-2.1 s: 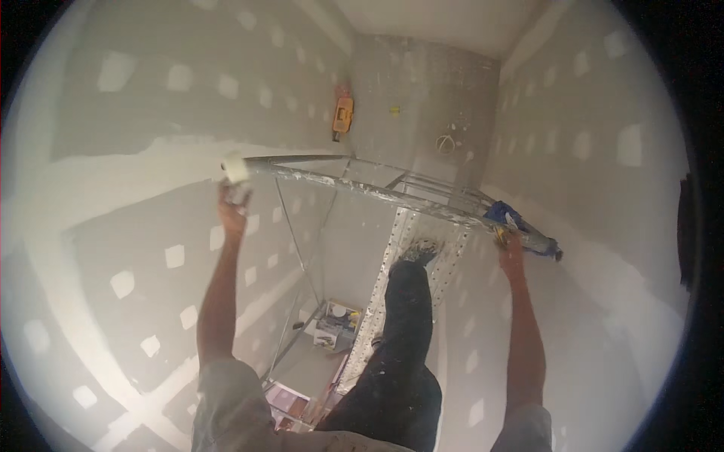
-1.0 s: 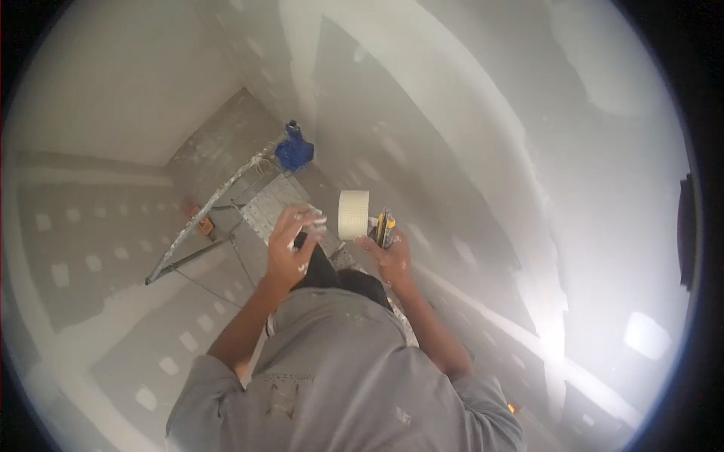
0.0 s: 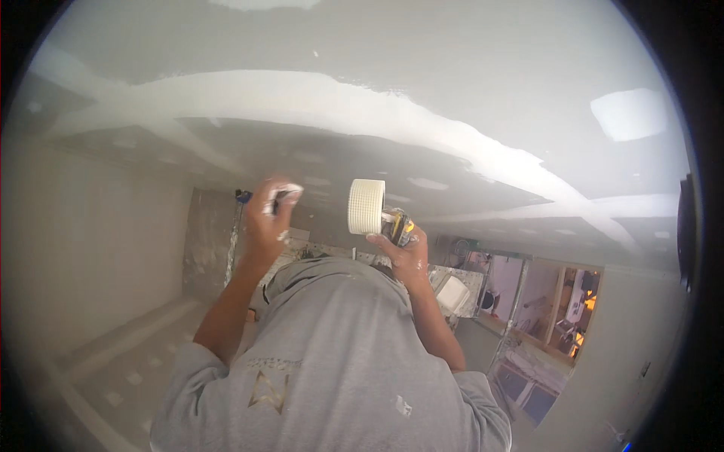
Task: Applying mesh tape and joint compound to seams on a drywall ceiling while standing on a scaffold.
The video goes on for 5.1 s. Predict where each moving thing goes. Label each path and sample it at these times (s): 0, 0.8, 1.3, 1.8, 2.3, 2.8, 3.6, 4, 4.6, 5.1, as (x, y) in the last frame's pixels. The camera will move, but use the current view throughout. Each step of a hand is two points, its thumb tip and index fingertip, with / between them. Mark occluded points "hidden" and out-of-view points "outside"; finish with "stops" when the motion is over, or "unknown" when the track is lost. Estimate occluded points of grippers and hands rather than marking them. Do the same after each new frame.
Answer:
roll of white mesh tape: (365, 207) (349, 218) (356, 219) (370, 246) (364, 254) (349, 251) (357, 257) (347, 249) (378, 254) (429, 238)
yellow and black utility knife: (400, 228) (381, 243) (392, 249) (410, 259) (425, 252) (411, 247) (475, 255) (474, 260) (470, 247) (645, 223)
left hand: (293, 191)/(289, 186) (327, 274)/(353, 190) (341, 253)/(374, 188) (345, 281)/(381, 211) (345, 287)/(373, 225) (329, 274)/(362, 247) (344, 273)/(356, 242) (339, 263)/(361, 231) (361, 276)/(401, 236) (400, 255)/(399, 245)
right hand: (370, 235)/(376, 217) (348, 250)/(357, 231) (359, 252)/(366, 235) (385, 272)/(407, 245) (402, 260)/(422, 245) (394, 244)/(403, 240) (466, 251)/(473, 245) (471, 253)/(475, 260) (469, 257)/(479, 237) (625, 253)/(662, 145)

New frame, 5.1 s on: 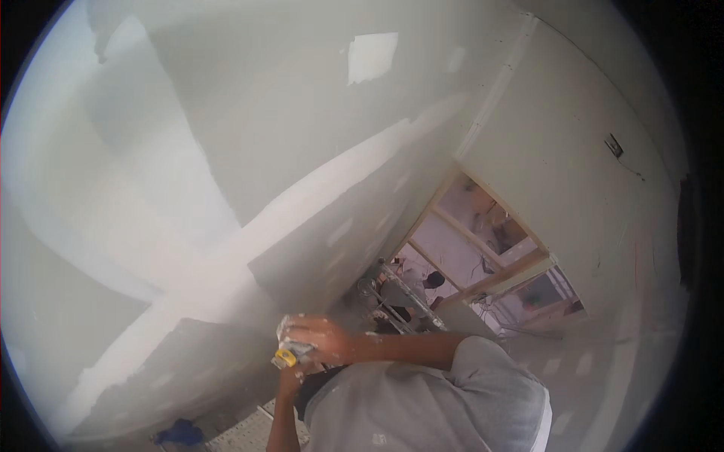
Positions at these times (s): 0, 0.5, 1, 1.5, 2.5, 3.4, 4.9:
roll of white mesh tape: (303, 356) (304, 336) (300, 361) (291, 393) outside (270, 425) (233, 358)
yellow and black utility knife: (292, 355) (299, 236) (403, 130) (324, 296) (368, 214) (323, 305) (315, 278)
left hand: (309, 364)/(306, 361) (309, 344)/(277, 325) (307, 362)/(291, 343) (282, 366)/(269, 352) outside/(263, 426) (295, 435)/(266, 385) (261, 342)/(256, 331)
right hand: (300, 355)/(286, 338) (273, 252)/(266, 232) (358, 138)/(370, 123) (316, 315)/(316, 303) (362, 227)/(366, 223) (316, 329)/(310, 321) (319, 299)/(298, 287)

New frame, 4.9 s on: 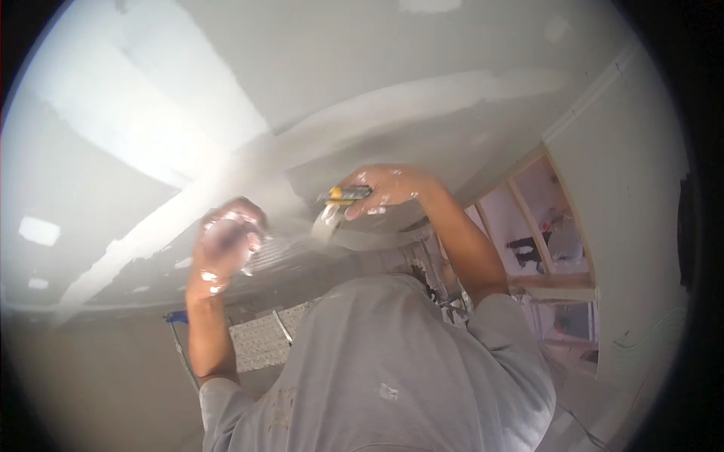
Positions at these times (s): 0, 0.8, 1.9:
yellow and black utility knife: (350, 194) (421, 249) (570, 133)
left hand: (260, 234)/(262, 224) (77, 304)/(94, 243) (109, 289)/(107, 269)
right hand: (344, 215)/(332, 198) (419, 249)/(424, 247) (562, 120)/(564, 115)

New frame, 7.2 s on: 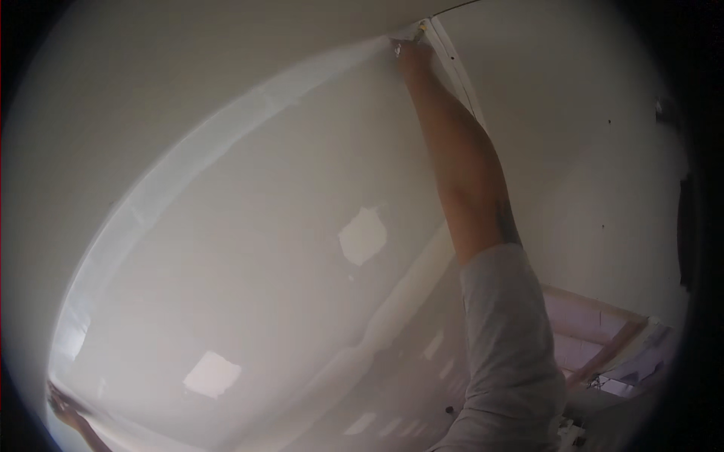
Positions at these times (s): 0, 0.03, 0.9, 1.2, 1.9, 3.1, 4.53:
yellow and black utility knife: (420, 33) (420, 34) (428, 46) (420, 47) hidden (407, 40) hidden
right hand: (388, 36)/(400, 32) (388, 37)/(399, 33) (411, 49)/(426, 44) (405, 50)/(413, 45) (398, 41)/(423, 35) (395, 42)/(413, 44) (383, 48)/(419, 47)

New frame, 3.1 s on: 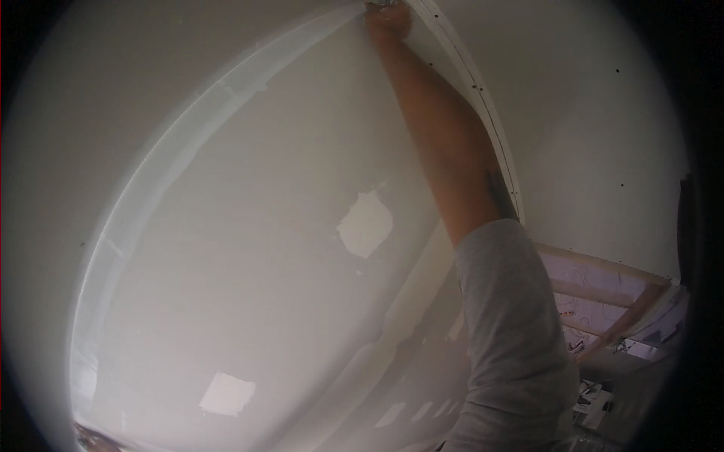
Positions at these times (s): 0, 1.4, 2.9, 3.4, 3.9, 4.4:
yellow and black utility knife: (386, 5) hidden hidden hidden hidden (201, 203)

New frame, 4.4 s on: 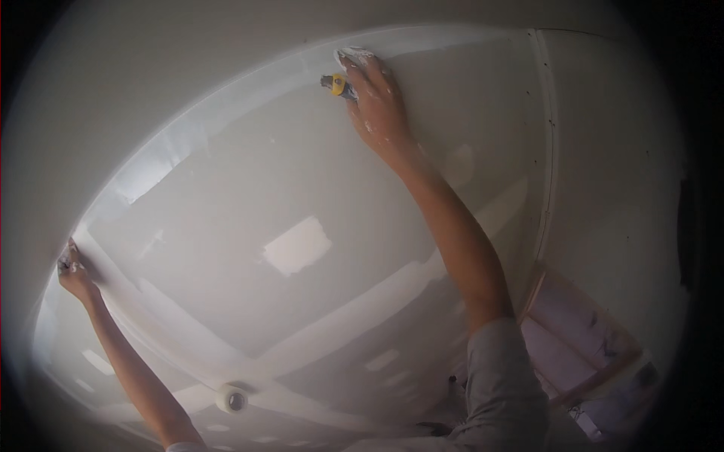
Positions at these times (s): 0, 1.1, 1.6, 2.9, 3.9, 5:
roll of white mesh tape: (232, 398) (231, 396) (227, 395) (229, 396) (264, 388) (302, 416)
yellow and black utility knife: (338, 86) (325, 76) (402, 52) (467, 45) (342, 92) (290, 128)
left hand: (69, 240)/(71, 244) (69, 239)/(71, 242) (68, 241)/(67, 240) (65, 256)/(61, 248) (89, 208)/(89, 208) (101, 197)/(97, 216)
right hand: (349, 94)/(342, 55) (337, 84)/(332, 48) (404, 63)/(406, 34) (469, 52)/(467, 39) (363, 77)/(337, 59) (301, 103)/(267, 90)

